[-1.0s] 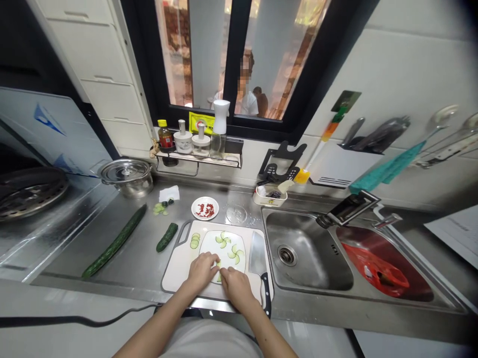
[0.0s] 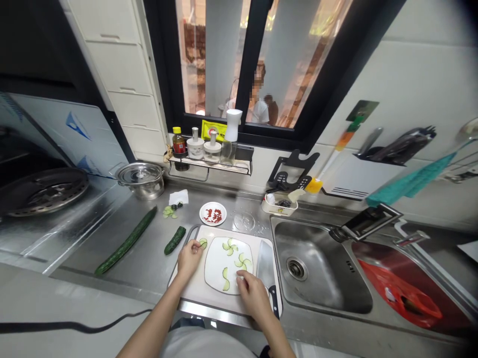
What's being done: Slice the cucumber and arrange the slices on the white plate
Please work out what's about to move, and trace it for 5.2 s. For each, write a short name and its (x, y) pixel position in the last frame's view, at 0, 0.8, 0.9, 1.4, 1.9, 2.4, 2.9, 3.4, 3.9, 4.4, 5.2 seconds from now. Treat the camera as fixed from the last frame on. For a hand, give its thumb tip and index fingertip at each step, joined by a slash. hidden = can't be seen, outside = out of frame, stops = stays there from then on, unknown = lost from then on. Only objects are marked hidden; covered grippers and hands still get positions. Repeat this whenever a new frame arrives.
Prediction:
thin cucumber slice: (201, 246) (222, 242) (226, 243) (225, 242) (223, 240) (225, 240) (226, 254) (226, 267) (225, 272) stops
left hand: (204, 245)/(201, 246) (221, 238)/(219, 234) (219, 236)/(217, 233) (223, 236)/(227, 232) (227, 243)/(223, 227) (228, 245)/(224, 230) (227, 258)/(223, 251) (224, 267)/(223, 264) (223, 273)/(223, 273) (223, 276)/(223, 278) (223, 280)/(224, 284)
right hand: (240, 276)/(237, 272) (226, 240)/(225, 242) (229, 237)/(228, 238) (231, 240)/(227, 241) (231, 245)/(228, 247) (229, 247)/(229, 250) (230, 256)/(228, 259) (230, 266)/(228, 267) (230, 272)/(228, 273) stops

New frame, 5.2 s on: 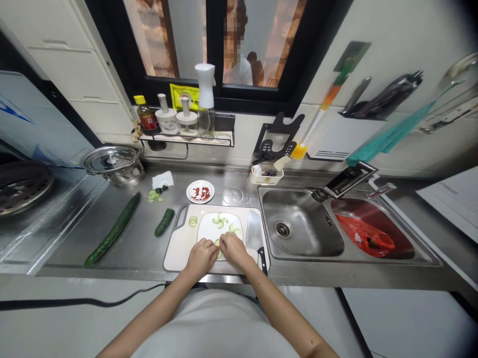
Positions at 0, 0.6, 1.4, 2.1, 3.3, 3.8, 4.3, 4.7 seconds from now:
left hand: (217, 250)/(218, 252) (218, 253)/(219, 253) (219, 255)/(217, 255) (218, 259)/(219, 251) (218, 260)/(217, 255) (197, 225)/(195, 218) (194, 221)/(194, 218) (193, 221)/(195, 222)
right hand: (222, 242)/(221, 245) (222, 243)/(221, 246) (223, 246)/(223, 249) (224, 253)/(222, 253) (219, 246)/(218, 249) (225, 245)/(222, 248) stops

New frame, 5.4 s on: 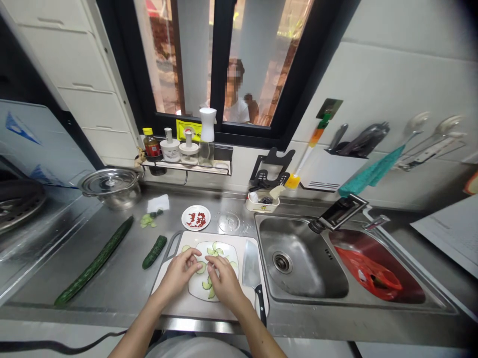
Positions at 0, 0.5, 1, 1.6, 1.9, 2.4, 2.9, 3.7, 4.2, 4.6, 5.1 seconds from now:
thin cucumber slice: (201, 266) (205, 254) (203, 261) (203, 260) (201, 262) (200, 256) (202, 254) (201, 258) stops
left hand: (200, 262)/(200, 257) (200, 250)/(199, 254) (203, 254)/(204, 260) (197, 251)/(203, 255) (202, 257)/(202, 247) (203, 258)/(200, 246) (202, 257)/(201, 242) (197, 259)/(202, 249) (196, 259)/(203, 251) (197, 260)/(203, 256) (198, 258)/(201, 257)
right hand: (210, 266)/(204, 259) (211, 254)/(208, 254) (208, 266)/(202, 259) (210, 260)/(206, 261) (209, 262)/(205, 262) (207, 263)/(204, 266) (207, 260)/(205, 266) (204, 264)/(202, 270) (205, 262)/(202, 267) (204, 262)/(204, 262) (205, 266)/(204, 268)

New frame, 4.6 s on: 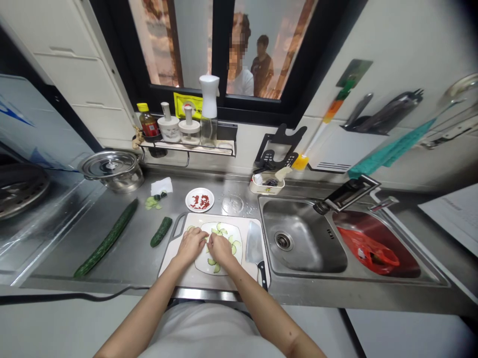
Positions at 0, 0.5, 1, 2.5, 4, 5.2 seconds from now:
left hand: (203, 239)/(208, 236) (204, 238)/(206, 237) (204, 238)/(207, 237) (204, 238)/(206, 236) (187, 230)/(186, 226) (200, 228)/(198, 225)
right hand: (210, 241)/(210, 241) (211, 245)/(209, 246) (211, 246)/(209, 245) (211, 244)/(209, 246) (237, 243)/(234, 243) (226, 233)/(223, 230)

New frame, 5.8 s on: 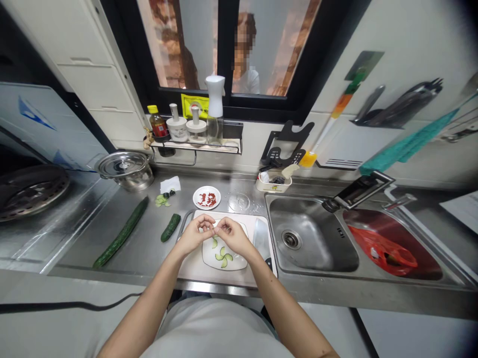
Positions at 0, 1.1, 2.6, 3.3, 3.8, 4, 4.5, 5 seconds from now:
left hand: (218, 229)/(215, 223) (215, 228)/(217, 224) (210, 232)/(208, 231) (209, 238)/(210, 240) (210, 238)/(211, 237) (210, 243)/(216, 238) (210, 244)/(215, 242) (210, 244)/(214, 243)

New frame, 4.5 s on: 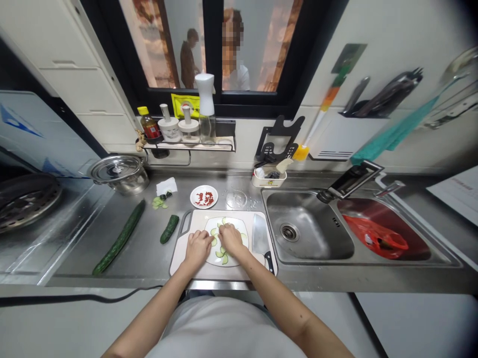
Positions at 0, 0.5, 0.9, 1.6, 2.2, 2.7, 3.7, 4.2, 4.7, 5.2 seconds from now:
small red chili piece: hidden hidden hidden hidden hidden (204, 197) (222, 205) (222, 209) (226, 219) (226, 223)
left hand: (210, 242)/(214, 240) (210, 242)/(214, 241) (210, 242)/(214, 242) (195, 196)/(196, 194) (206, 196)/(207, 198) (204, 198)/(204, 199) (221, 205)/(219, 204) (221, 210)/(221, 209) (217, 217)/(218, 215) (220, 223)/(222, 222)
right hand: (221, 233)/(221, 234) (220, 233)/(220, 233) (230, 237)/(229, 240) (236, 236)/(234, 240) (240, 237)/(238, 241) (240, 237)/(238, 240) (225, 205)/(223, 209) (224, 210)/(224, 214) (229, 219)/(228, 221) (227, 223)/(227, 224)

